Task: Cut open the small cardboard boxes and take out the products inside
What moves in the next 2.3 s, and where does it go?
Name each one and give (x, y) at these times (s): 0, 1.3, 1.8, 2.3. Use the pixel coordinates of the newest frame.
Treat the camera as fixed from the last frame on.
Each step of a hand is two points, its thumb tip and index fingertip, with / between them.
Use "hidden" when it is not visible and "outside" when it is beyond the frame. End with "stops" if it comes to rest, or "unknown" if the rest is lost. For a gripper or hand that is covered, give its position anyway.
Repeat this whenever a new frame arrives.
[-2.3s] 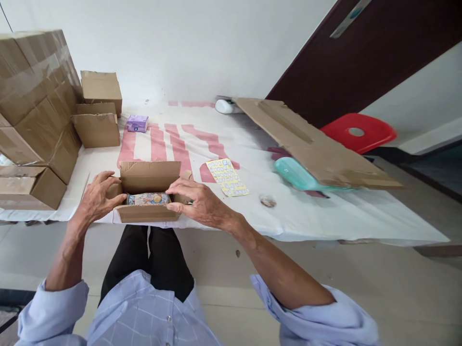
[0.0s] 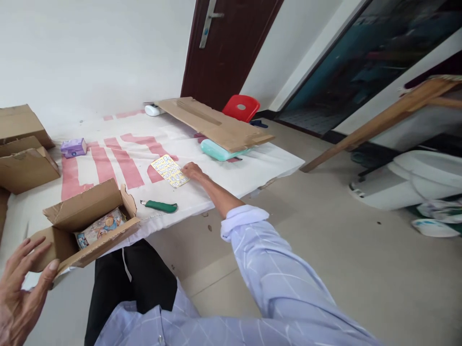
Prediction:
small open cardboard box with a colorful packet: (90, 228) (94, 242) (92, 269) (92, 269)
yellow sticker sheet: (170, 171) hidden (30, 253) outside
left hand: (56, 263)/(52, 239) (66, 271)/(64, 258) outside/(26, 287) outside

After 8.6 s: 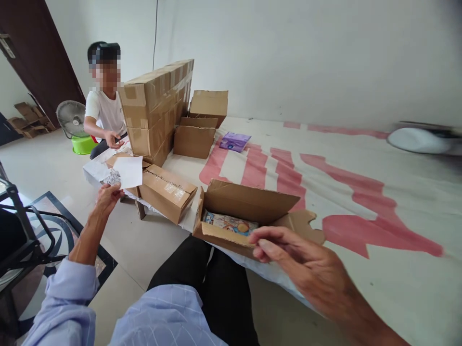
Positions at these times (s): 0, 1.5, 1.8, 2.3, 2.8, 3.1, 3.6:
white paper sheet: (129, 172) (171, 222) (163, 219) (135, 209) (133, 202) stops
small crumpled silvery bundle: (111, 179) (151, 232) (140, 231) (113, 211) (111, 204) (112, 205) (114, 208)
left hand: (124, 186)/(122, 185) (157, 240)/(157, 236) (153, 243)/(147, 225) (118, 211)/(118, 207) (109, 198)/(115, 199) stops
right hand: (254, 237)/(252, 240) (180, 228)/(176, 227) (166, 225)/(165, 223) (132, 217)/(134, 218) (129, 210)/(132, 212) (129, 210)/(133, 212) (130, 212)/(134, 217)

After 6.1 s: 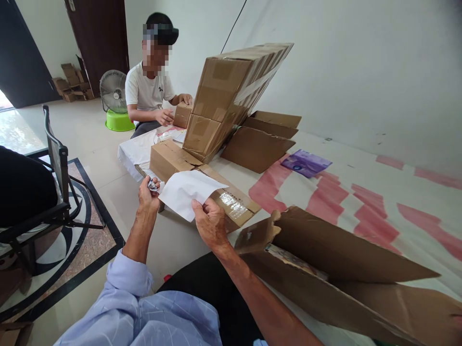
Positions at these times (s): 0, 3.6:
white paper sheet: (188, 193) (218, 221)
right hand: (191, 198)/(194, 211) (237, 230)/(219, 229)

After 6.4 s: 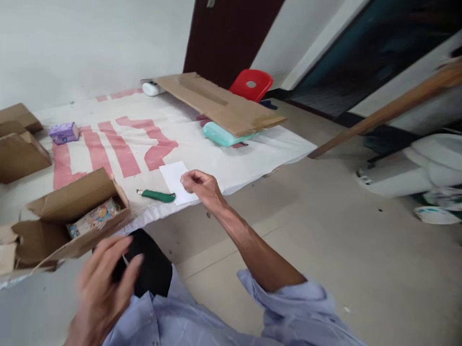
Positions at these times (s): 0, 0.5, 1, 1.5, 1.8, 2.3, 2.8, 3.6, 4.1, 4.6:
small clear tape roll: (188, 182) (120, 306) outside outside outside outside hidden outside hidden outside
right hand: (179, 178)/(181, 181) (122, 289)/(123, 270) outside/(104, 323) outside outside outside outside outside unknown

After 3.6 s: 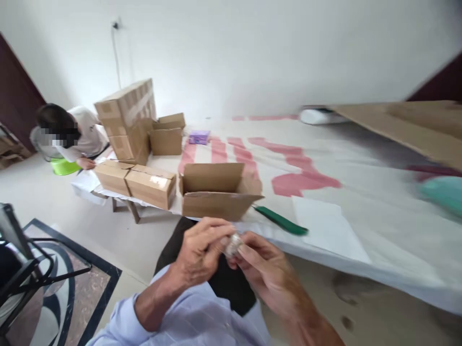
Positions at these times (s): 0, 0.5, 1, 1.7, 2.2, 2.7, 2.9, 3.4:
small open cardboard box with a colorful packet: (215, 192) (215, 192) (215, 192) (215, 192) (215, 192) (215, 192) (215, 192) (218, 182)
small clear tape roll: (232, 246) (233, 253) (221, 250) (227, 230) (268, 233) (461, 219) (422, 212) (369, 168)
left hand: (227, 238)/(241, 233) (237, 259)/(248, 235) (233, 254)/(239, 242) (205, 210)/(240, 216) (242, 226)/(251, 209) (193, 186)/(186, 169) (193, 177)/(184, 162) (200, 187)/(205, 189)

